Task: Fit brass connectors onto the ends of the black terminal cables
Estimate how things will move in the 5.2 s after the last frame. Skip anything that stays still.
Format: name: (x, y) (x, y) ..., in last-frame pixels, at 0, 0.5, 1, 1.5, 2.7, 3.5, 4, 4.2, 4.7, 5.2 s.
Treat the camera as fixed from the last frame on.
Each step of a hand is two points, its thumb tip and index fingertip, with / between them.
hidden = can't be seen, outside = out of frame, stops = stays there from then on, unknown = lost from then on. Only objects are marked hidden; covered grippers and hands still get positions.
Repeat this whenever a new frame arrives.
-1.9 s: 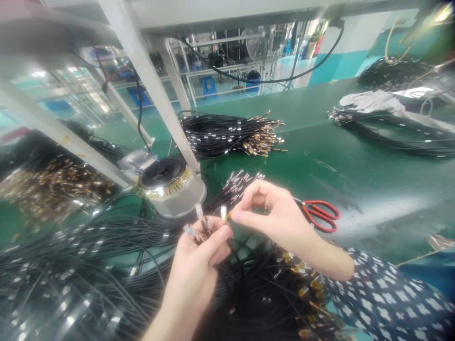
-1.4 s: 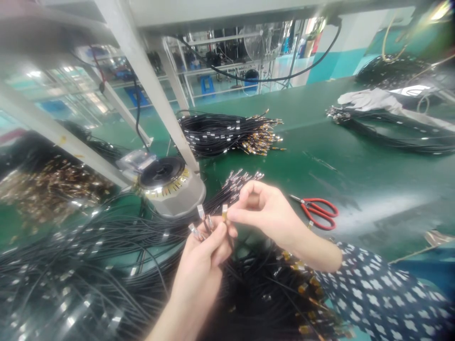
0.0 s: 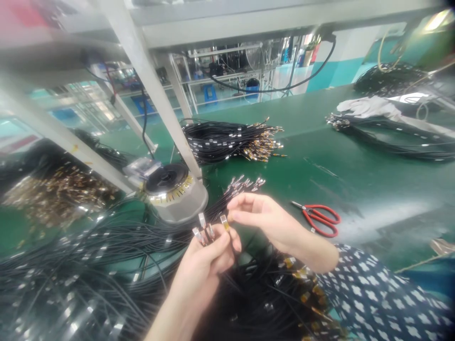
red-handled scissors: (317, 217) (317, 217) (317, 217) (317, 217) (328, 222) (306, 258) (305, 257) (307, 258) (307, 258) (300, 253)
handful of black cables with metal plugs: (207, 239) (215, 244) (214, 242) (197, 243) (217, 258) (236, 289) (240, 297) (243, 303) (243, 313) (238, 304)
black cable with metal plug: (225, 223) (266, 218) hidden hidden hidden hidden hidden hidden hidden hidden
left hand: (232, 229)/(235, 244) (238, 238)/(236, 229) (234, 237)/(228, 245) (224, 236)/(221, 235) (252, 253)/(255, 253) (251, 280)/(260, 280) (253, 283)/(265, 286) (256, 284)/(267, 289) (256, 285)/(268, 293) (254, 279)/(267, 287)
right hand: (229, 217)/(232, 211) (264, 196)/(279, 219) (219, 236)/(233, 234) (210, 220)/(220, 224) (332, 224)/(330, 221) (303, 272)/(321, 257) (296, 255)/(330, 250) (295, 261)/(330, 251) (305, 285)/(326, 255) (288, 263)/(319, 247)

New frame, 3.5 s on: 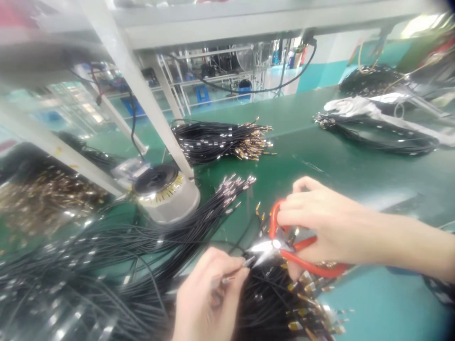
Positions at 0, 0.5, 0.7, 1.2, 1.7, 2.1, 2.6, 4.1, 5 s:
red-handled scissors: (288, 248) (286, 247) (288, 247) (289, 248) (283, 244) (282, 203) (292, 188) stops
handful of black cables with metal plugs: (223, 282) (226, 289) (228, 294) (228, 303) (224, 295) (192, 272) (169, 237) (173, 241) (177, 250)
small amber tape strip: hidden hidden hidden hidden hidden hidden hidden (189, 188) (199, 233)
left hand: (238, 273)/(246, 272) (239, 276)/(250, 277) (242, 275)/(252, 279) (242, 277)/(252, 283) (240, 271)/(251, 277) (223, 253)/(228, 263) (192, 224)/(195, 225) (198, 231)/(198, 228) (205, 238)/(198, 229)
right hand: (285, 261)/(302, 246) (278, 246)/(309, 239) (278, 252)/(310, 240) (287, 273)/(307, 244) (272, 254)/(300, 238) (266, 215)/(283, 211) (243, 193)/(237, 192) (188, 194)/(193, 191) (199, 233)/(206, 237)

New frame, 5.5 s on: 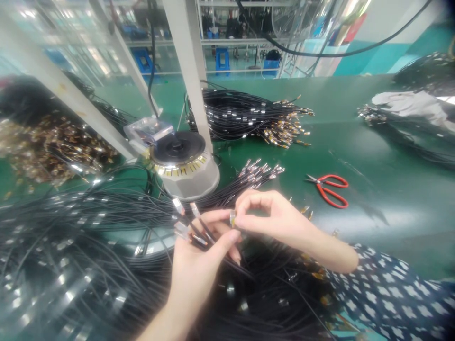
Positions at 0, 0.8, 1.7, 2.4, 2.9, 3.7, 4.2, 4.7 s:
handful of black cables with metal plugs: (203, 236) (202, 232) (202, 230) (213, 239) (217, 232) (209, 231) (202, 231) (204, 233)
small amber tape strip: (234, 222) (231, 218) (229, 219) (232, 235) hidden hidden hidden hidden
left hand: (237, 228)/(229, 216) (237, 227)/(228, 221) (233, 223)/(231, 230) (250, 258)/(252, 266) (250, 236)/(252, 248) (236, 224)/(226, 216) (233, 225)/(226, 211) (234, 228)/(227, 213)
right hand: (234, 222)/(241, 227) (237, 213)/(241, 224) (230, 216)/(236, 225) (243, 252)/(243, 250) (233, 230)/(235, 220) (234, 231)/(235, 234) (239, 220)/(252, 206) (230, 226)/(246, 210)

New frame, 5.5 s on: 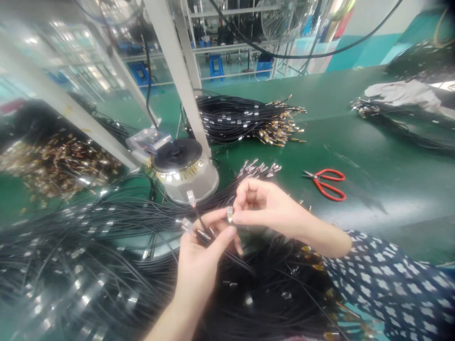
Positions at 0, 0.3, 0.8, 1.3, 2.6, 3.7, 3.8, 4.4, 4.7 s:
handful of black cables with metal plugs: (205, 233) (205, 233) (205, 235) (203, 233) (204, 228) (210, 230) (210, 231) (212, 243) (192, 231)
left hand: (234, 228)/(228, 214) (234, 227)/(229, 215) (236, 228)/(229, 214) (231, 223)/(227, 215) (229, 217)/(228, 230) (235, 223)/(238, 229) (236, 221)/(240, 223) (239, 229)/(247, 229) (221, 214)/(225, 210)
right hand: (230, 221)/(243, 206) (232, 227)/(245, 206) (230, 223)/(244, 206) (232, 217)/(242, 211) (228, 213)/(249, 199) (228, 206)/(225, 205) (233, 209)/(235, 212) (229, 208)/(231, 215) (229, 229)/(238, 238)

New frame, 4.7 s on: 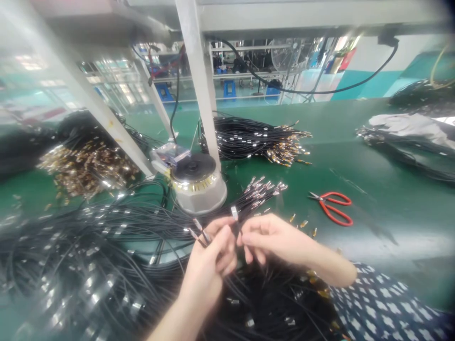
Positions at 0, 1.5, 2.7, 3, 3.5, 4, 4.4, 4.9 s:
small amber tape strip: hidden (206, 179) (237, 235) (237, 234) (237, 235) (234, 232) (236, 234) hidden
left hand: (231, 226)/(234, 223) (232, 228)/(232, 235) (241, 239)/(239, 225) (241, 238)/(239, 225) (241, 239)/(237, 226) (239, 235)/(235, 228) (241, 235)/(237, 244) (243, 235)/(239, 238)
right hand: (237, 241)/(244, 251) (208, 182)/(213, 177) (236, 235)/(245, 239) (236, 239)/(246, 238) (239, 235)/(247, 239) (238, 231)/(241, 237) (238, 230)/(241, 237) (236, 227)/(243, 236)

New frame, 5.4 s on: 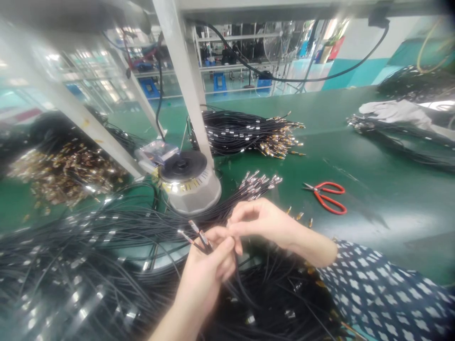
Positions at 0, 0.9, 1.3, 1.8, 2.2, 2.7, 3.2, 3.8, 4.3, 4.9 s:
handful of black cables with metal plugs: (203, 243) (226, 237) (206, 245) (200, 244) (199, 245) (199, 245) (200, 245) (200, 245) (200, 245) (195, 246)
small amber tape strip: hidden hidden hidden (240, 225) (237, 232) (237, 232) (238, 233) (238, 232) (237, 231) (232, 231)
left hand: (236, 234)/(235, 241) (248, 243)/(243, 239) (241, 235)/(237, 231) (239, 235)/(234, 223) (239, 237)/(235, 222) (241, 238)/(237, 223) (241, 239)/(237, 223) (241, 240)/(238, 224) (241, 239)/(238, 224) (232, 231)/(229, 229)
right hand: (228, 234)/(233, 232) (233, 226)/(232, 229) (235, 225)/(237, 227) (242, 227)/(245, 207) (241, 237)/(245, 217) (243, 234)/(247, 216) (243, 234)/(248, 216) (243, 233)/(247, 217) (244, 231)/(244, 216) (238, 229)/(244, 217)

